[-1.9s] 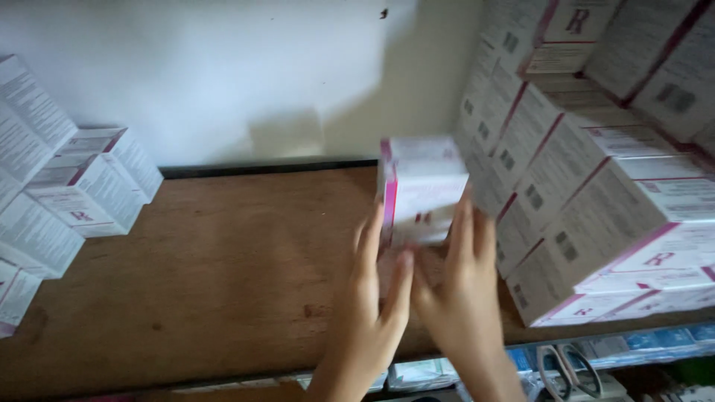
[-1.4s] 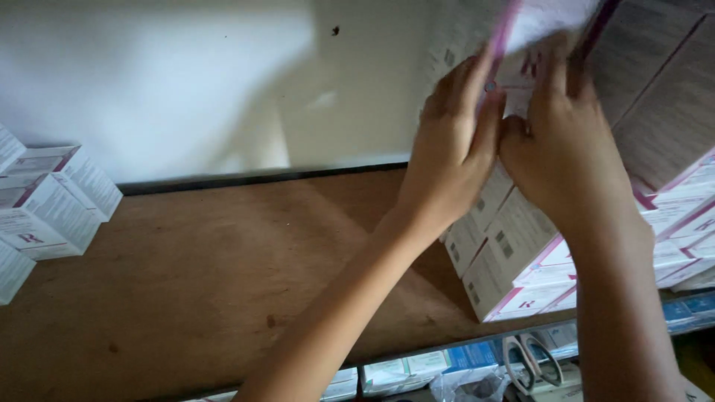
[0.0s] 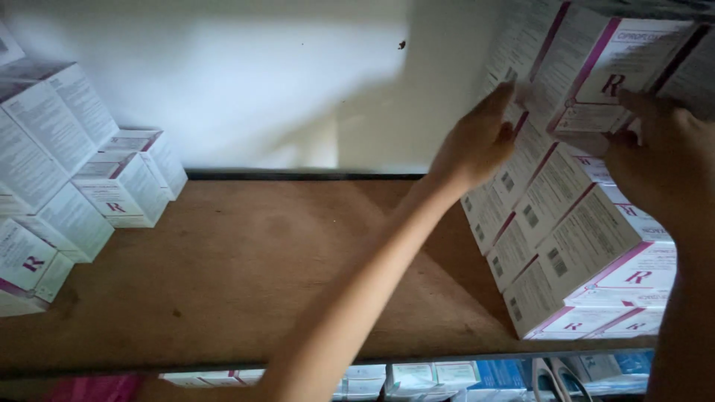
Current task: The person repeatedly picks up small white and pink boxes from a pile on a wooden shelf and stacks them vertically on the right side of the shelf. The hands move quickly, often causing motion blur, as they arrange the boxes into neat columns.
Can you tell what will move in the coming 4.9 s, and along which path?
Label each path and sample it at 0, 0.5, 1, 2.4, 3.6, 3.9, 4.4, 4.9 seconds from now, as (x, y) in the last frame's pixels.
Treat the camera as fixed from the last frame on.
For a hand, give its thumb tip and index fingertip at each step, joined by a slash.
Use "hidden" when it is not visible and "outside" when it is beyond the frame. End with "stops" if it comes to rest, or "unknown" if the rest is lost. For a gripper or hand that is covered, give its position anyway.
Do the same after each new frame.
white and pink medicine box: (603, 76) (610, 73) (567, 73) stops
white and pink medicine box: (28, 268) (28, 268) (28, 268) outside outside outside (38, 249) (257, 199)
left hand: (510, 122)/(514, 85) (519, 123)/(513, 83) (289, 213)/(299, 203) outside outside outside (33, 279)/outside (247, 243)/(192, 185)
right hand: (617, 135)/(618, 99) (604, 144)/(610, 99) (350, 220)/(342, 199) (19, 272)/(1, 239) (15, 292)/(17, 247) (13, 300)/(5, 242) (76, 292)/(85, 246) (285, 253)/(297, 188)

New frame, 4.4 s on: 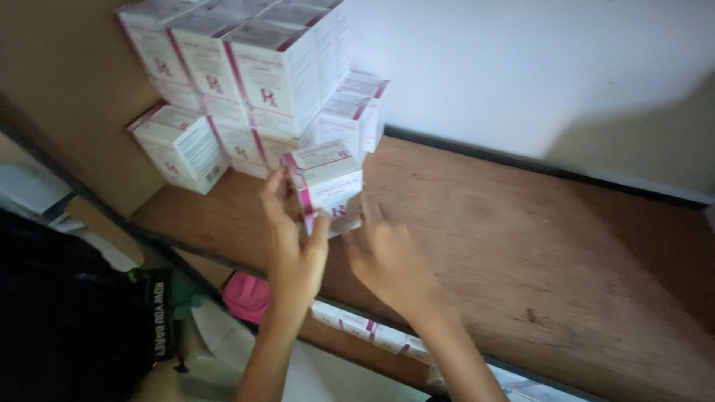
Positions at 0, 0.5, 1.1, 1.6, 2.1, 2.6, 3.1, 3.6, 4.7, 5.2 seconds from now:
white and pink medicine box: (326, 186) (576, 192) outside outside outside outside stops
white and pink medicine box: (179, 145) (179, 145) (179, 145) (179, 145) (179, 145) (179, 145) (179, 145) (179, 145) (164, 159) (164, 173)
left hand: (324, 213)/(286, 167) (563, 240)/(521, 162) outside outside outside outside outside (320, 205)/(321, 211) (168, 180)/(130, 168) (141, 183)/(140, 184)
right hand: (353, 234)/(361, 193) (577, 259)/(631, 189) unknown

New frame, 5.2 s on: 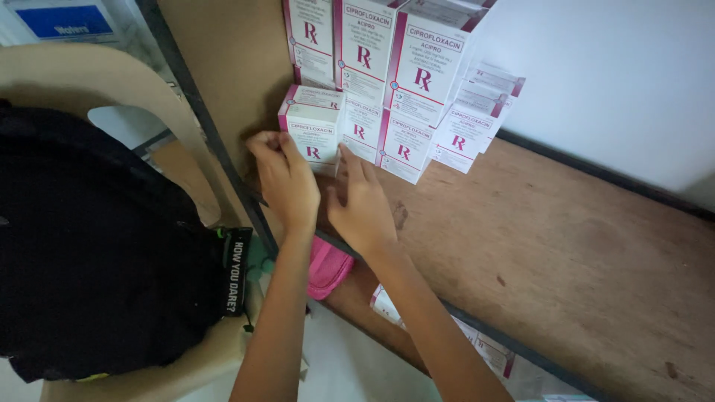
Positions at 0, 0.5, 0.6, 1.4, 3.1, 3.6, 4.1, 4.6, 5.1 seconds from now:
white and pink medicine box: (312, 128) (320, 126) (332, 131) (711, 203) hidden hidden hidden hidden hidden
left hand: (285, 135)/(277, 136) (312, 134)/(295, 131) (318, 142)/(296, 121) (634, 230)/(617, 185) unknown
right hand: (334, 189)/(343, 143) (336, 196)/(358, 139) (338, 198)/(363, 141) (675, 262)/(686, 225) unknown

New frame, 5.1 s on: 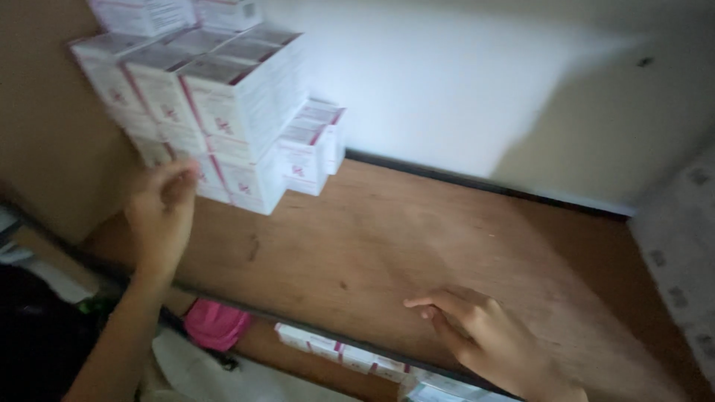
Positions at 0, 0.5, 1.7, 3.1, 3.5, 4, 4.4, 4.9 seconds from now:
white and pink medicine box: (227, 106) (227, 106) (249, 115) (284, 132) (375, 169) (484, 234) (569, 249) (629, 219)
left hand: (195, 179)/(193, 168) (219, 138)/(202, 110) (212, 154)/(186, 118) (245, 161)/(228, 129) (345, 193)/(344, 161) (475, 264)/(479, 235) (575, 284)/(582, 249) (613, 253)/(643, 209)
right hand: (428, 321)/(412, 310) (294, 227)/(271, 189) (240, 173)/(257, 123) (269, 163)/(304, 148) (378, 185)/(390, 185) (510, 256)/(515, 257) (596, 295)/(620, 277) (626, 244)/(670, 226)

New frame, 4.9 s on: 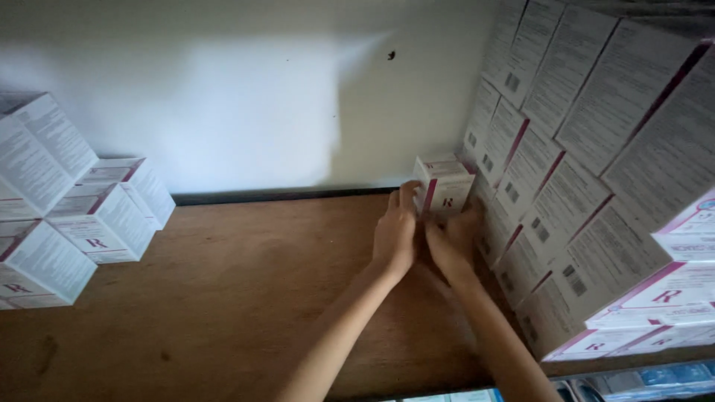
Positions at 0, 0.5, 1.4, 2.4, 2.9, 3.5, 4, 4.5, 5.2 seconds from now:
white and pink medicine box: (444, 188) (448, 173) stops
white and pink medicine box: (39, 265) (39, 265) (39, 265) (39, 265) (36, 263) (63, 261) (109, 255) (208, 229) (394, 222)
left hand: (406, 226)/(410, 183) (420, 194)/(419, 170) (25, 254)/(28, 250) outside outside outside (25, 263)/(21, 248) (158, 239)/(142, 215) (376, 241)/(355, 204)
right hand: (424, 214)/(453, 188) (428, 202)/(464, 189) (395, 233)/(410, 204) (107, 317)/(97, 286) outside/(47, 258) (9, 333)/(61, 257) (55, 316)/(100, 247) (171, 293)/(191, 231) (386, 270)/(408, 216)

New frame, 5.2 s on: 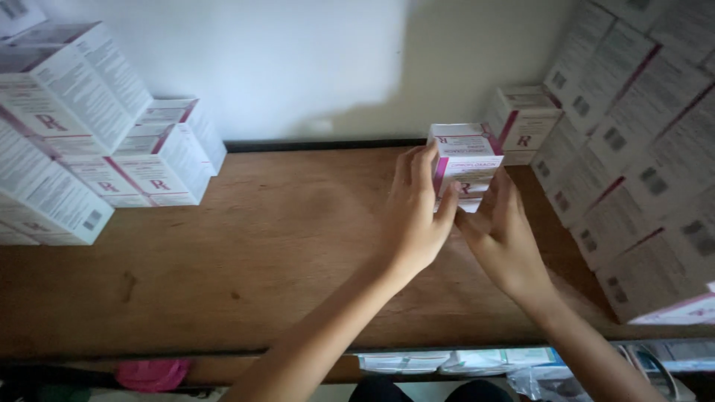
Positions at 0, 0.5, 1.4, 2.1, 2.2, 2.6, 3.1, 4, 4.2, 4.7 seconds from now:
white and pink medicine box: (465, 168) (528, 171) (526, 158) (526, 158) (526, 158) (526, 158) (526, 158) (526, 158) hidden hidden
left hand: (457, 182)/(436, 140) (530, 186)/(516, 153) (532, 197)/(529, 180) (472, 180)/(475, 170) (423, 180)/(427, 170) (169, 171)/(178, 171) (55, 206)/(48, 192) (71, 197)/(12, 166) (87, 197)/(16, 170) (91, 201)/(19, 165)
right hand: (461, 216)/(490, 157) (534, 209)/(567, 170) (521, 226)/(555, 174) (528, 212)/(564, 177) (530, 210)/(562, 177) (525, 213)/(548, 184) (444, 258)/(435, 245) (140, 215)/(112, 170) (115, 187)/(86, 140) (94, 152)/(108, 116)

